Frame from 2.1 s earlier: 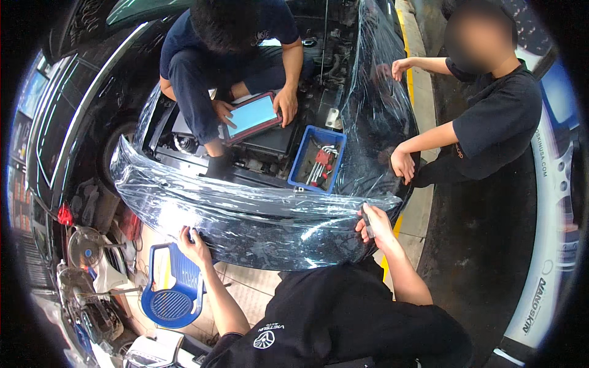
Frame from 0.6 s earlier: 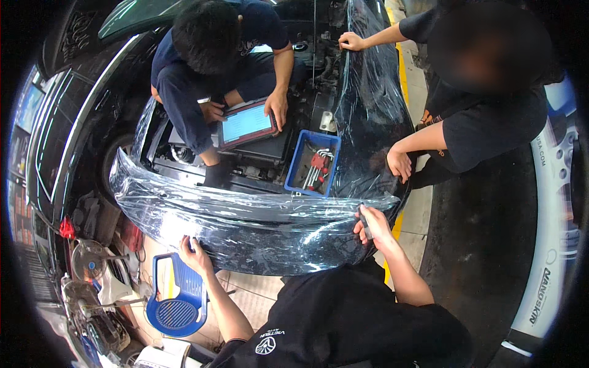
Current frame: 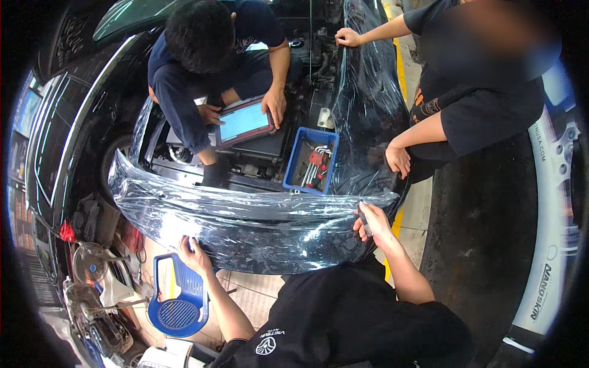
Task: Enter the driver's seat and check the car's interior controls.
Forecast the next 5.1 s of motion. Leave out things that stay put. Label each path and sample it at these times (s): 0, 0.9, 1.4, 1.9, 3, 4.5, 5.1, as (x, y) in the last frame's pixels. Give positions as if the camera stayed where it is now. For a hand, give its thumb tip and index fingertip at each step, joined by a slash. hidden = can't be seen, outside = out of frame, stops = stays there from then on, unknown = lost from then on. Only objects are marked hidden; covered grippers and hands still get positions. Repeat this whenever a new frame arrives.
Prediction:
black and silver car key fob: (363, 217) (364, 219) (370, 216) (370, 210) stops
left hand: (192, 241)/(187, 239) (194, 242)/(190, 238) (202, 244)/(191, 237) (191, 232)/(187, 227) (200, 238)/(198, 234) unknown
right hand: (363, 202)/(357, 214) (365, 204)/(358, 214) (373, 202)/(367, 211) (363, 205)/(374, 208) stops

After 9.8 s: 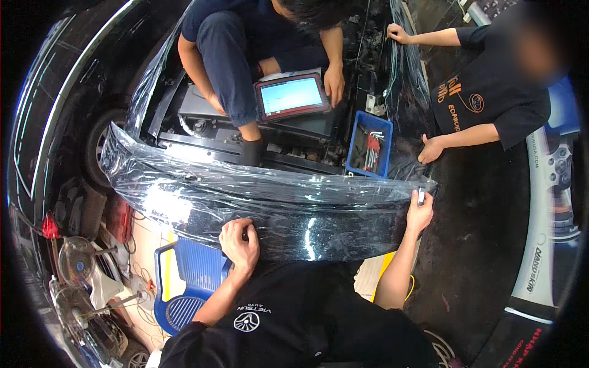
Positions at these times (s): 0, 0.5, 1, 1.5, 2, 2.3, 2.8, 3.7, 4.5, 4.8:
left hand: (250, 227)/(249, 223) (250, 227)/(249, 223) (250, 225)/(249, 221) (308, 145)/(306, 140) (308, 124)/(299, 120) (308, 124)/(299, 121) (309, 123)/(299, 120) (243, 170)/(240, 167) (182, 208)/(181, 207) (182, 207)/(181, 206)

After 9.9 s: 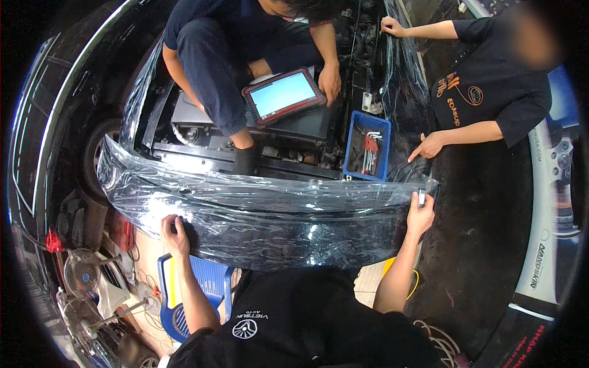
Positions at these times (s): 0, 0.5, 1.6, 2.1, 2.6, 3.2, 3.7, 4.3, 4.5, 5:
black and silver car key fob: (421, 198) (421, 199) (422, 198) (422, 199) (421, 197) (424, 193) (422, 192) (419, 170) (433, 166) (278, 321)
left hand: (177, 219)/(175, 218) (177, 219)/(175, 217) (177, 218)/(176, 217) (177, 219)/(175, 218) (177, 218)/(175, 217) (182, 212)/(180, 212) (178, 222)/(176, 219) (288, 321)/(285, 318) (300, 339)/(300, 338) (300, 341)/(300, 339)
right hand: (417, 193)/(425, 196) (417, 193)/(424, 196) (417, 193)/(425, 195) (417, 193)/(425, 195) (417, 192)/(426, 194) (419, 189)/(427, 190) (415, 188)/(426, 187) (416, 167)/(422, 166) (431, 164)/(426, 165) (267, 316)/(267, 316)

